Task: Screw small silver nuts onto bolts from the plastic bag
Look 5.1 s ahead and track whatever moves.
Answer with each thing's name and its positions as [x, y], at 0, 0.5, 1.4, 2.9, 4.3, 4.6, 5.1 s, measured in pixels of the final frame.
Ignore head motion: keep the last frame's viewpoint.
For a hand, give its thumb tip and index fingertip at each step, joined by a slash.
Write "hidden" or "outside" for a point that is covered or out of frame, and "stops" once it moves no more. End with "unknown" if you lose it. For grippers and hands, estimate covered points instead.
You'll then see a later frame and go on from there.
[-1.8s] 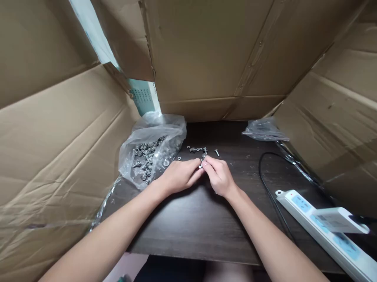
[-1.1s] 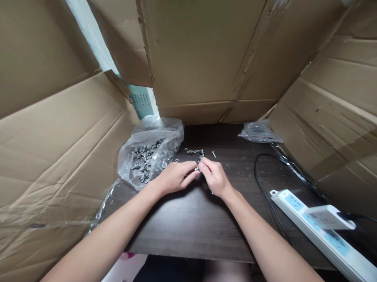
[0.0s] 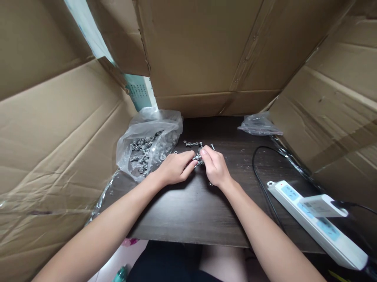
right hand: [203, 150]/[206, 161] [197, 154]/[201, 165] [198, 153]/[202, 164] [195, 156]/[199, 165] [196, 154]/[200, 162] stops

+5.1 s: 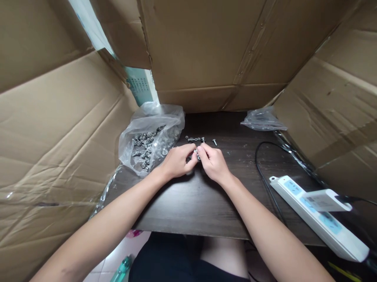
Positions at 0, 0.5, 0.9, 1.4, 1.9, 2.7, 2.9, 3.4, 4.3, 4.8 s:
left hand: [196, 155]/[191, 160] [196, 156]/[191, 160] [195, 156]/[191, 161] [196, 153]/[191, 160] [196, 152]/[192, 159] [193, 149]/[191, 156] [194, 150]/[191, 157] [192, 148]/[191, 155] [195, 152]/[195, 154] [196, 153]/[197, 151]
right hand: [198, 148]/[204, 159] [198, 148]/[205, 159] [199, 150]/[201, 158] [198, 151]/[200, 157] [200, 149]/[202, 158] [201, 157]/[204, 140] [201, 151]/[198, 148] [205, 147]/[199, 156] [199, 150]/[200, 156] [201, 146]/[204, 158]

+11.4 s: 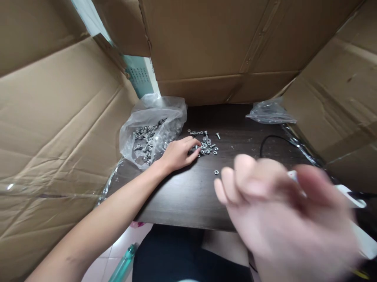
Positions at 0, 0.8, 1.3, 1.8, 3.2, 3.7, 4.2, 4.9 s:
right hand: [262, 161]/[218, 183] [202, 142]/[202, 149] [203, 143]/[202, 147] [202, 142]/[204, 151] unknown

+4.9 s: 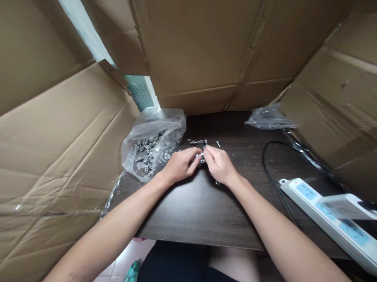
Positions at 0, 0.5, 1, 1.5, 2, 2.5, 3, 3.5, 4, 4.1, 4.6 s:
left hand: [200, 157]/[202, 155] [200, 157]/[202, 154] [201, 157]/[203, 154] [200, 157]/[202, 154] [199, 157]/[201, 154] [200, 157]/[201, 155] [199, 158]/[200, 155] [199, 156]/[199, 153] [198, 157]/[199, 154] [198, 158]/[199, 154] [199, 157]/[198, 143]

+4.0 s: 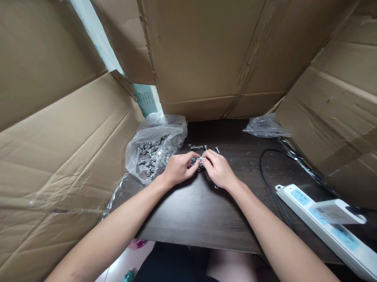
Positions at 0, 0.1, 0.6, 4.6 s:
left hand: [199, 161]/[199, 158] [199, 162]/[200, 159] [200, 161]/[199, 148] [236, 165]/[226, 176]
right hand: [203, 157]/[204, 164] [203, 157]/[206, 165] [206, 152]/[208, 163] [212, 150]/[214, 163]

